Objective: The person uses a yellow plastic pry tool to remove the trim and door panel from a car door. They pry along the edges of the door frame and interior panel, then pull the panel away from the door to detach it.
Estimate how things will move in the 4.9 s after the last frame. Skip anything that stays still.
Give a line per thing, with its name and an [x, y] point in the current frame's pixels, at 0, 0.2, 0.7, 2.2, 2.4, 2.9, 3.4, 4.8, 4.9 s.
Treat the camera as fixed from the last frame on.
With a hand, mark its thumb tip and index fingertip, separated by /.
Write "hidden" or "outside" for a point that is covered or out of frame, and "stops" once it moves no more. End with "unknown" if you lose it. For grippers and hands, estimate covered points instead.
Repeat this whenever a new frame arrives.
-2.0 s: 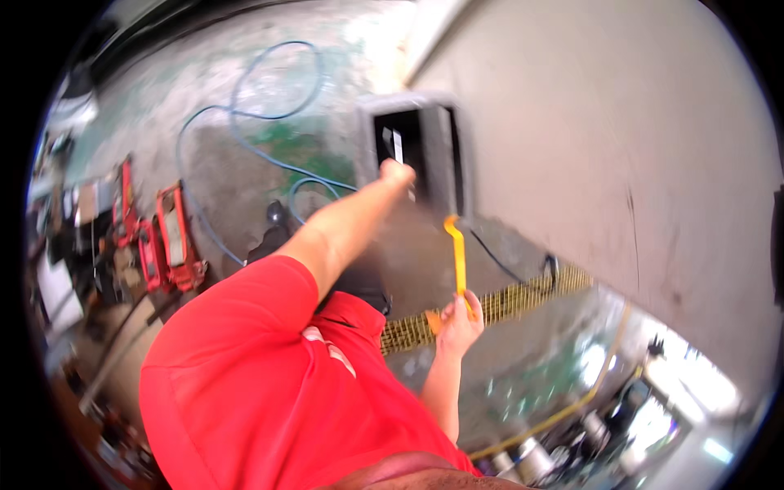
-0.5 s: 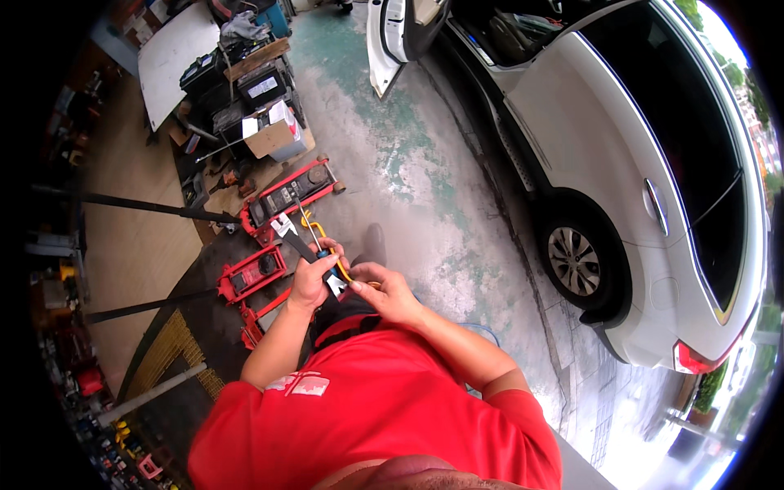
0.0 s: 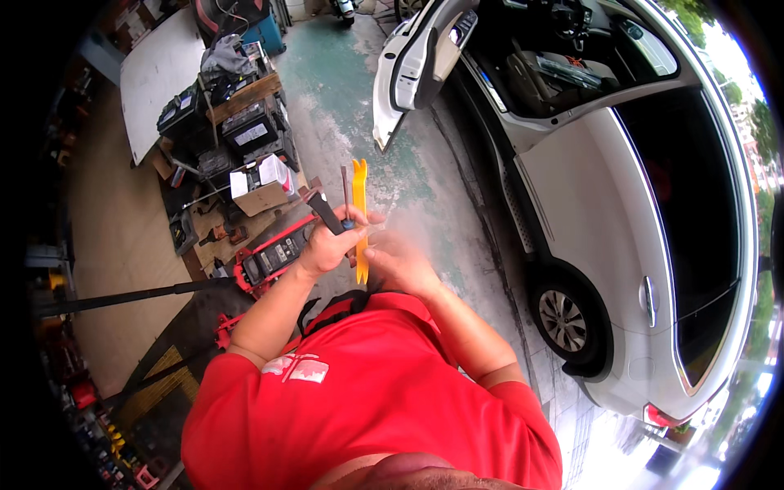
yellow plastic pry tool: [360, 220] [365, 141] [364, 49] outside outside outside outside outside outside
metal forked pry bar and blue-handled clip remover: [330, 216] [335, 141] [329, 31] [415, 0] outside outside outside stops
left hand: [359, 233]/[360, 227] [362, 158]/[366, 149] [347, 37]/[354, 29] outside outside outside stops
right hand: [365, 252]/[360, 245] [357, 166]/[356, 160] [371, 61]/[367, 52] outside outside outside outside outside outside

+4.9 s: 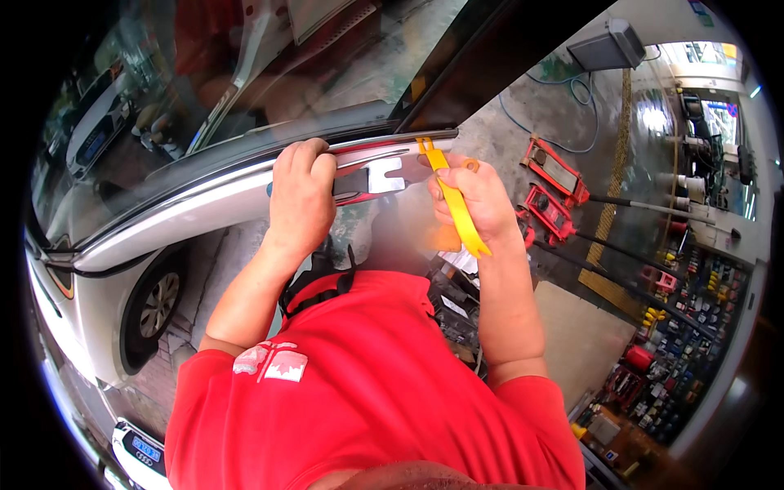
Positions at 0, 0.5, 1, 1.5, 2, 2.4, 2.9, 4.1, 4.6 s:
yellow plastic pry tool: [453, 196] [445, 207] [437, 206] [439, 206] [445, 204] [433, 189] [426, 175] [420, 165] [414, 165]
metal forked pry bar and blue-handled clip remover: [350, 183] [342, 191] [342, 189] [336, 183] [349, 185] [344, 173] [342, 158] [360, 140] [321, 153]
orange plastic scraper: [448, 228] [454, 185] [446, 184] [445, 173] [437, 229] hidden hidden hidden hidden
white car door with window: [257, 171] [257, 171] [257, 171] [257, 171] [257, 171] [257, 171] [257, 171] [259, 144] [272, 129]
left hand: [322, 178]/[328, 164] [315, 186]/[327, 164] [317, 181]/[329, 164] [314, 186]/[326, 165] [324, 175]/[325, 162] [318, 165]/[323, 152] [321, 152]/[329, 132] [344, 133]/[355, 114] [352, 157]/[354, 146]
right hand: [443, 171]/[422, 160] [435, 185]/[416, 165] [426, 178]/[410, 175] [431, 172]/[408, 169] [420, 150]/[409, 166] [415, 144]/[405, 157] [410, 132]/[402, 146] [393, 126]/[385, 139] [401, 144]/[407, 148]

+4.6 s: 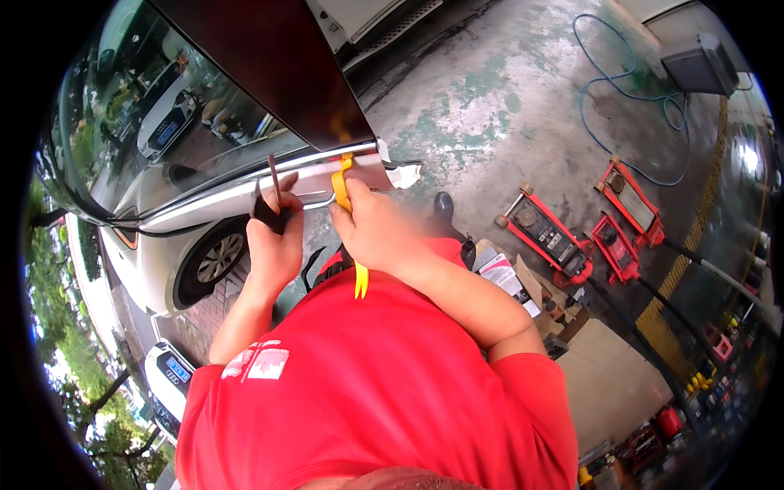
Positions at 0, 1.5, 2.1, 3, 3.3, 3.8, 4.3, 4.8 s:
yellow plastic pry tool: [350, 223] [355, 215] [344, 218] [355, 243] [367, 301] [367, 409] [426, 371] [470, 357]
metal forked pry bar and blue-handled clip remover: [268, 211] [346, 223] [346, 236] [342, 213] [351, 293] [375, 425] [436, 405] [461, 361]
white car door with window: [251, 178] [251, 186] [250, 192] [263, 188] [255, 188] [255, 242] [275, 251] [280, 255]
left hand: [299, 211]/[299, 202] [372, 226]/[353, 204] [360, 233]/[331, 210] [368, 233]/[353, 221] [378, 317]/[368, 280] [365, 424]/[331, 409] [413, 410]/[399, 400] [471, 409]/[453, 404]
right hand: [334, 205]/[349, 204] [362, 158]/[362, 151] [360, 167]/[359, 160] [369, 166]/[356, 154] [373, 174]/[352, 150] [414, 265]/[362, 253] [321, 177]/[316, 184] [247, 181]/[234, 192]

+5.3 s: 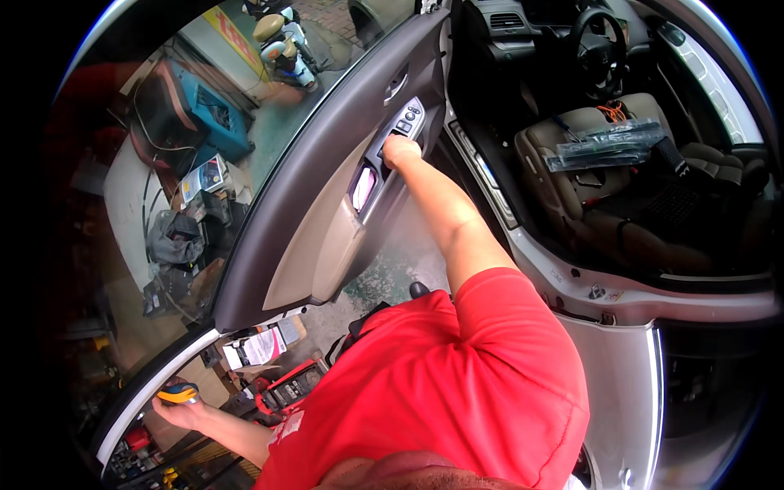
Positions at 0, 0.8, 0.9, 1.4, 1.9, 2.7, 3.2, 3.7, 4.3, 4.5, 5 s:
yellow plastic pry tool: [176, 396] [172, 396] [172, 395] [172, 394] [173, 394] [170, 393] [170, 394] [170, 393] [166, 386] [166, 381] [249, 394]
metal forked pry bar and blue-handled clip remover: [179, 387] [175, 387] [170, 388] [170, 385] [170, 386] [169, 384] [170, 385] [169, 384] [166, 378] [162, 374] [233, 403]
left hand: [151, 394]/[150, 382] [151, 396]/[147, 383] [150, 396]/[146, 382] [149, 396]/[147, 383] [150, 395]/[147, 383] [147, 393]/[148, 382] [147, 393]/[147, 382] [149, 392]/[148, 380] [147, 388]/[146, 378] [145, 383]/[144, 373] [255, 395]/[243, 379]
right hand: [393, 157]/[391, 151] [400, 157]/[402, 147] [401, 155]/[401, 147] [408, 157]/[399, 140] [399, 158]/[392, 137] [399, 162]/[394, 136] [396, 159]/[392, 136] [399, 159]/[392, 140] [408, 178]/[418, 156] [442, 219]/[443, 211] [499, 315]/[501, 311]

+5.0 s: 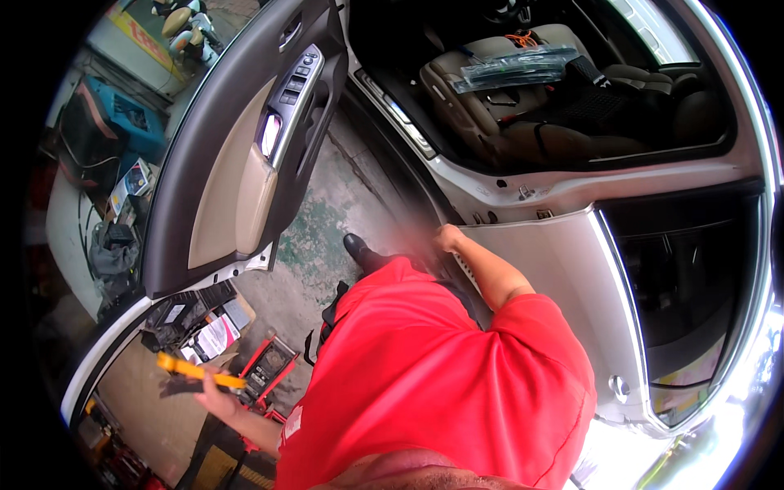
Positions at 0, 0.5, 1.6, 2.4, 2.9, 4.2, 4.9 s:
yellow plastic pry tool: [198, 371] [307, 198] [491, 117] [500, 111] stops
metal forked pry bar and blue-handled clip remover: [186, 386] [294, 206] [485, 116] [493, 104] stops
orange plastic scraper: hidden hidden hidden [497, 132] [466, 124] hidden hidden
left hand: [204, 370]/[190, 356] [321, 204]/[320, 192] [320, 189]/[325, 191] [343, 162]/[343, 162] [312, 195]/[310, 194] outside outside
right hand: [433, 241]/[435, 237] [330, 213]/[326, 201] [483, 109]/[486, 121] [502, 104]/[498, 110] [473, 95]/[467, 100] outside [481, 0]/outside

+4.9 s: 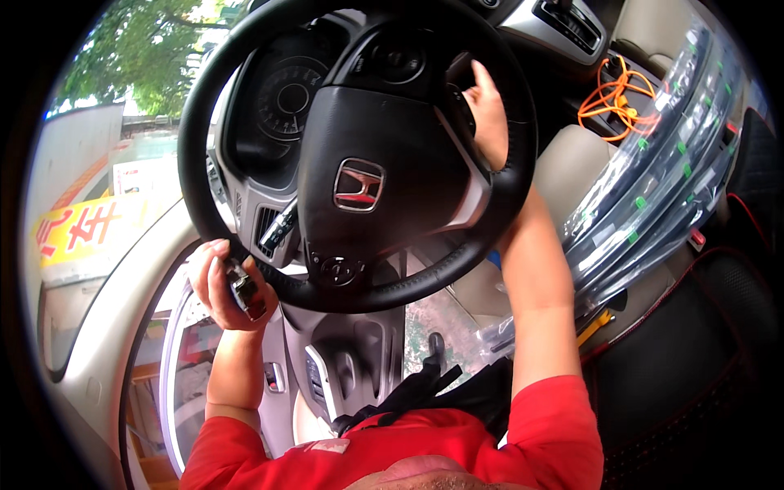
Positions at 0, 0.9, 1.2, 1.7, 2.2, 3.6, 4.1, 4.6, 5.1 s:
orange plastic scraper: hidden [444, 320] [415, 351] [426, 364] [464, 358] [441, 411] [413, 417] hidden hidden
white car door with window: [282, 380] [282, 380] [282, 380] [282, 380] [282, 380] [282, 380] [285, 413] [290, 407] [296, 401]
black car key fob: [244, 290] [237, 253] [235, 243] [222, 235] [224, 72] hidden hidden hidden hidden
left hand: [240, 260]/[212, 252] [246, 228]/[208, 227] [247, 232]/[206, 234] [247, 239]/[236, 226] [229, 78]/[220, 72] [349, 425]/[343, 410] [342, 399]/[332, 392] [342, 392]/[330, 382] [344, 396]/[329, 381]
right hand: [461, 96]/[460, 88] [419, 297]/[424, 280] [392, 334]/[397, 320] [408, 352]/[412, 340] [448, 348]/[454, 338] [425, 404]/[429, 395] [397, 412]/[403, 403] [387, 408]/[392, 398] [387, 408]/[392, 398]

